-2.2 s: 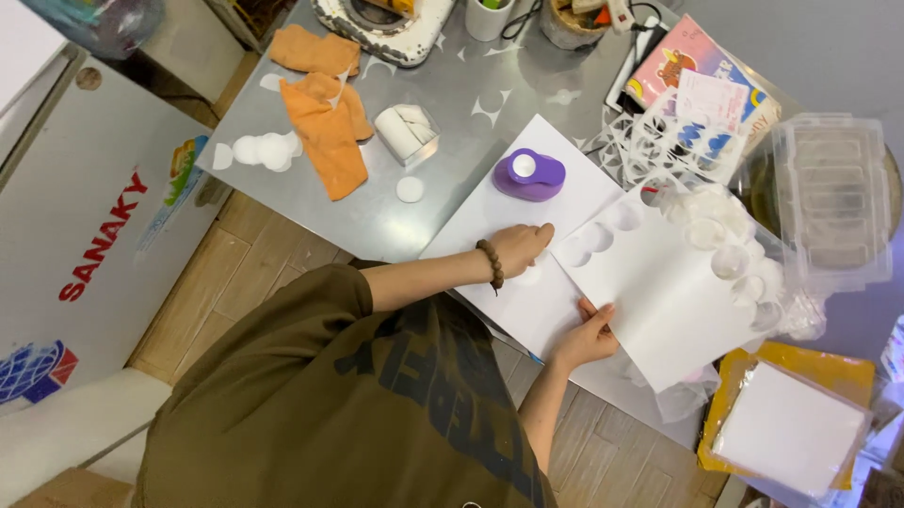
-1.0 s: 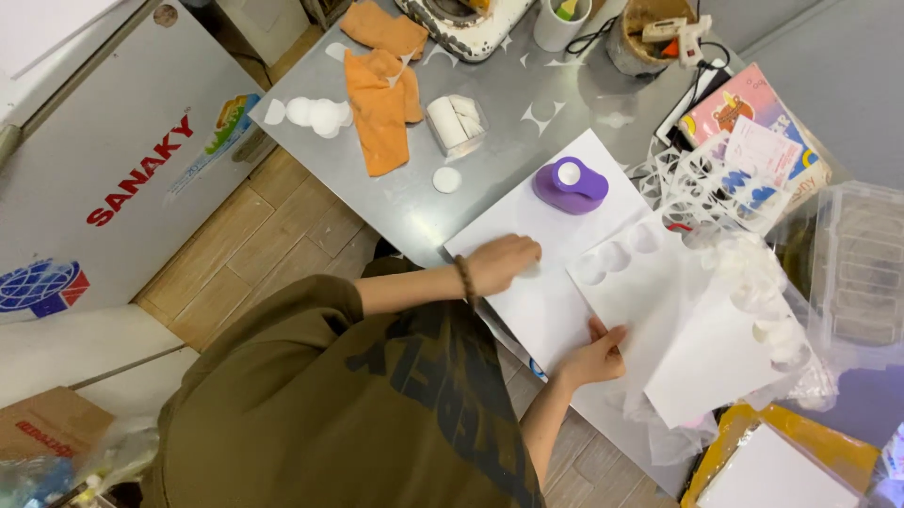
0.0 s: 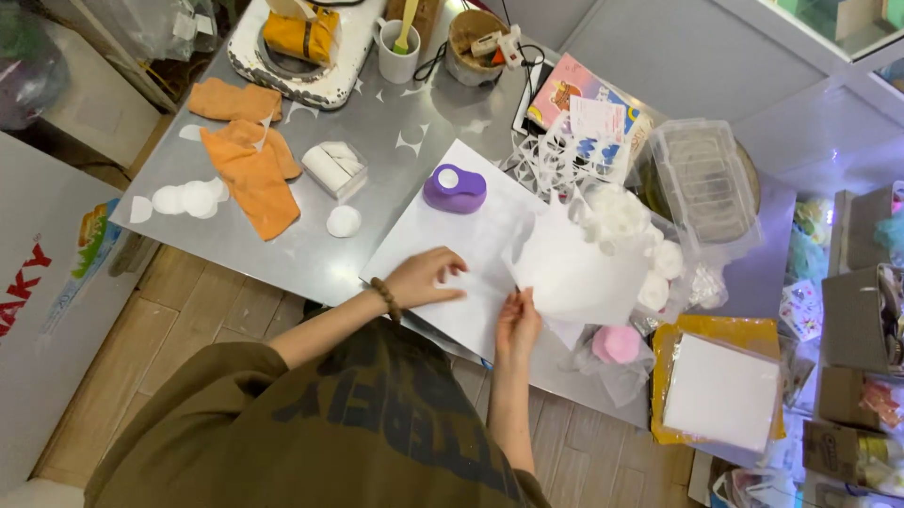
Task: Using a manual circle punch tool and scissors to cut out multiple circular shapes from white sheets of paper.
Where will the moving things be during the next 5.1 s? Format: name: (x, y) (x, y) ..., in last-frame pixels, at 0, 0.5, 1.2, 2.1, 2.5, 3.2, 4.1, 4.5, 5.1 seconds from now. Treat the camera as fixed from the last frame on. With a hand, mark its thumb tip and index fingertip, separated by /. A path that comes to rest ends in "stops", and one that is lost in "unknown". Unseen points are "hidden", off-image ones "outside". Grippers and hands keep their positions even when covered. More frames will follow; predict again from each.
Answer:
white paper sheet with punched holes: (579, 268) (514, 235) (534, 261) (502, 265) (499, 263) (548, 223) (532, 251) (540, 262) (537, 261)
left hand: (462, 295)/(462, 272) (475, 240)/(480, 241) (457, 224)/(453, 200) (461, 240)/(455, 229) (453, 231)/(448, 232) (489, 238)/(490, 229) (481, 182)/(506, 179) (500, 192)/(506, 188) (494, 180)/(509, 188)
right hand: (535, 294)/(528, 292) (504, 323)/(516, 291) (554, 323)/(563, 315) (511, 324)/(516, 319) (513, 314)/(514, 311) (491, 308)/(493, 297) (497, 330)/(507, 315) (486, 330)/(494, 316) (492, 331)/(502, 315)

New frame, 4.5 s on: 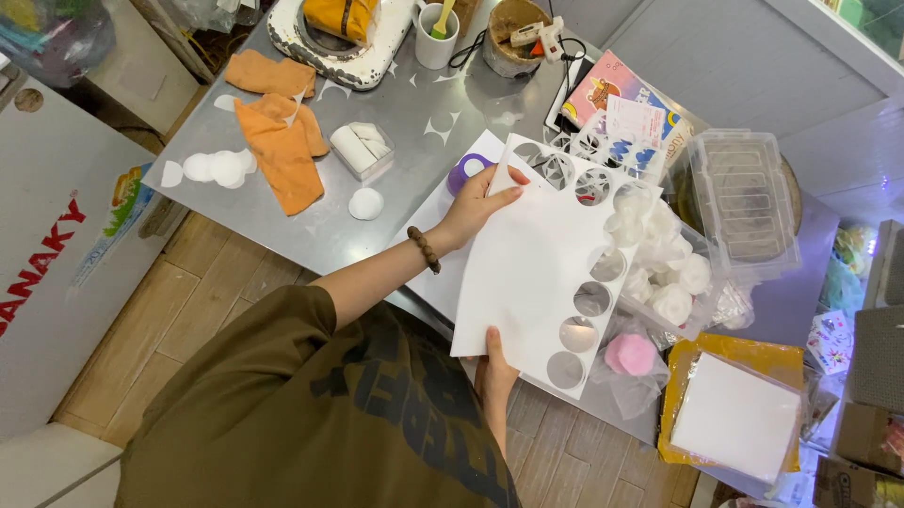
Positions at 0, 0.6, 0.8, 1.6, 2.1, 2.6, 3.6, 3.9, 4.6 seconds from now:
white paper sheet with punched holes: (554, 264) (552, 263) (554, 266) (553, 246) (555, 243) (527, 239) (516, 240) (516, 233) (515, 241)
purple circle punch: (470, 175) (470, 175) (470, 175) (498, 185) (498, 184) (485, 190) (490, 180) (489, 183) (488, 190)
left hand: (518, 190)/(525, 185) (513, 176)/(528, 186) (508, 168)/(518, 181) (507, 187)/(510, 170) (507, 186)/(508, 168) (503, 198)/(499, 171) (498, 195)/(502, 162) stops
right hand: (492, 328)/(503, 316) (499, 330)/(511, 315) (496, 325)/(504, 314) (518, 292)/(535, 290) (517, 290)/(529, 287) (495, 284)/(502, 281) (485, 287)/(490, 287) (483, 278)/(482, 281) (484, 287)/(478, 296)

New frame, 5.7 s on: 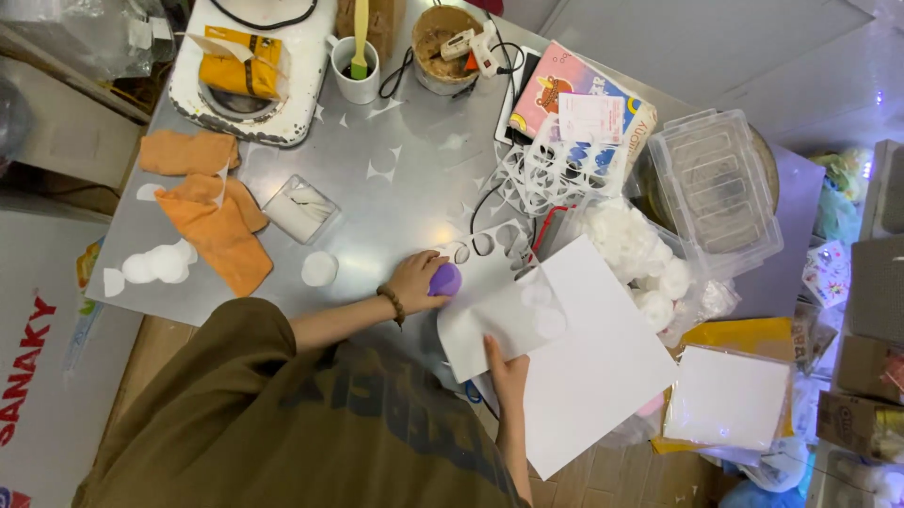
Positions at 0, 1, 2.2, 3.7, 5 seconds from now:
white paper sheet with punched holes: (497, 301) (470, 284) (431, 258) (600, 330) (615, 381)
purple circle punch: (442, 279) (377, 255) (377, 255) (491, 270) (477, 261)
stack of large white paper: (582, 360) (552, 292) (531, 338) stops
left hand: (446, 299)/(444, 258) (573, 403)/(565, 373) (555, 371)/(571, 345) (493, 300)/(483, 267) (482, 275)/(474, 252)
right hand: (490, 336)/(492, 337) (493, 378)/(495, 373) (421, 286)/(444, 299) (586, 413)/(611, 397) (588, 448)/(602, 433)

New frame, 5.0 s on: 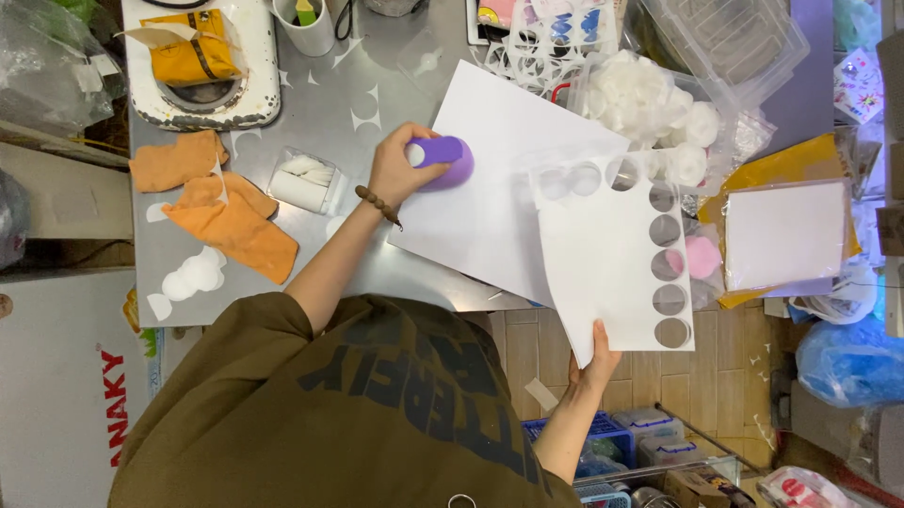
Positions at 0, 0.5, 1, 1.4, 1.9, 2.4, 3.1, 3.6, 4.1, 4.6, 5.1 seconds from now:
white paper sheet with punched holes: (610, 254) (603, 234) (549, 215) (613, 248) (592, 224) (495, 204) (443, 219) (452, 209) (415, 238) (409, 272) (405, 270)
purple circle punch: (441, 159) (385, 166) (374, 174) stops
stack of large white paper: (501, 190) (501, 190) (501, 190) (492, 187) (460, 201) (403, 160) stops
left hand: (447, 168)/(433, 145) (395, 170)/(369, 149) (491, 192)/(496, 185) (443, 174)/(428, 160) (412, 207)/(405, 199) (459, 188)/(462, 173) (456, 189)/(452, 159) (436, 167)/(427, 151) (453, 191)/(439, 165) (468, 217)/(459, 185) (465, 209)/(451, 178)
right hand: (596, 323)/(608, 308) (587, 307)/(600, 289) (565, 291)/(577, 272) (595, 319)/(609, 299) (587, 299)/(600, 280) (535, 277)/(544, 256) (494, 285)/(491, 295) (504, 286)/(501, 275) (543, 275)/(566, 254) (483, 221)/(489, 209) (479, 216)/(482, 217)

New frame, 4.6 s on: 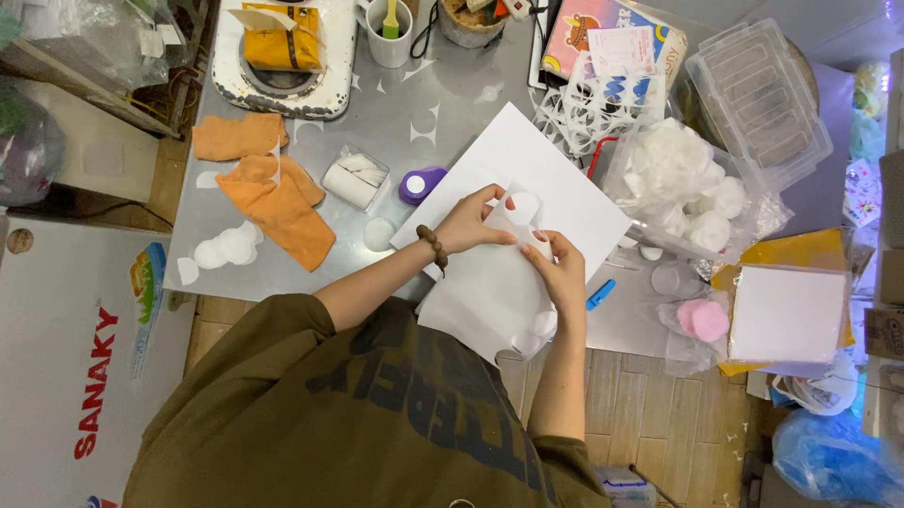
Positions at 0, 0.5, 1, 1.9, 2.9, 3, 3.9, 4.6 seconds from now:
white paper sheet with punched holes: (494, 282) (489, 280) (494, 273) (539, 230) stops
blue-handled scissors: hidden hidden hidden hidden hidden hidden (578, 323) (560, 307)
white paper circle: (500, 222) (498, 218) (449, 179) (457, 206) (542, 272) (545, 271) stops
left hand: (512, 241)/(508, 209) (510, 233)/(501, 202) (461, 175)/(453, 165) (474, 207)/(472, 199) (535, 281)/(564, 262) (540, 284)/(569, 257) (546, 280)/(573, 242) (543, 281)/(572, 243)
right hand: (524, 247)/(530, 237) (521, 241)/(522, 244) (540, 230)/(547, 229) (637, 306)/(643, 307) (536, 317)/(551, 303) (541, 317)/(558, 310) (566, 358)/(565, 295) (549, 346)/(543, 293)

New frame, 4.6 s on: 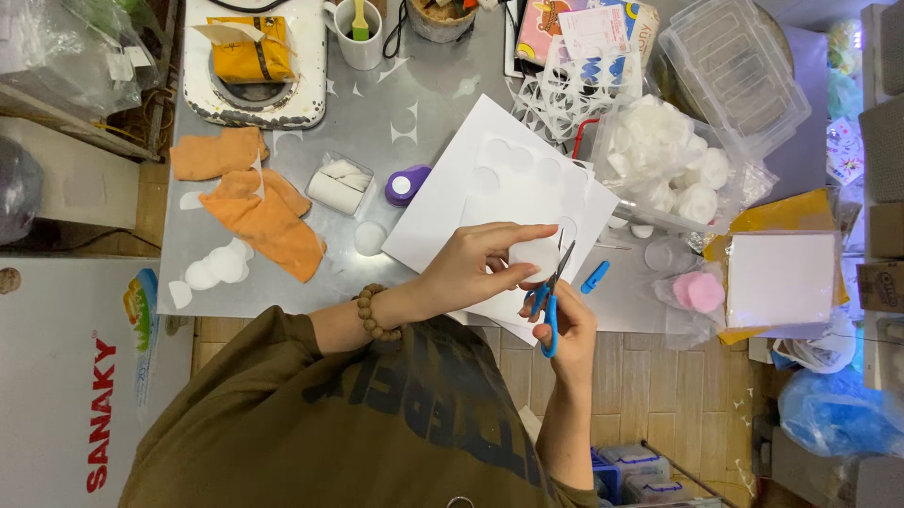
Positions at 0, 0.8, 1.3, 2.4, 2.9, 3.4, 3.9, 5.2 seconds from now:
blue-handled scissors: (549, 294) (545, 297) (544, 302) (585, 279) (601, 280) (579, 278) (562, 271) (558, 276)
white paper circle: (534, 258) (530, 259) (526, 258) (530, 274) (550, 260) (533, 253) (530, 247) (520, 244)
left hand: (529, 269)/(555, 228) (525, 270)/(551, 230) (521, 272)/(549, 228) (525, 287)/(557, 239) (498, 276)/(509, 267) (517, 263)/(516, 240) (516, 269)/(511, 259) (509, 244)/(527, 212)
right hand: (541, 333)/(532, 282) (535, 331)/(530, 290) (535, 335)/(526, 288) (548, 276)/(567, 273) (568, 262)/(588, 269) (548, 262)/(566, 267) (536, 263)/(550, 263) (522, 268)/(548, 242)

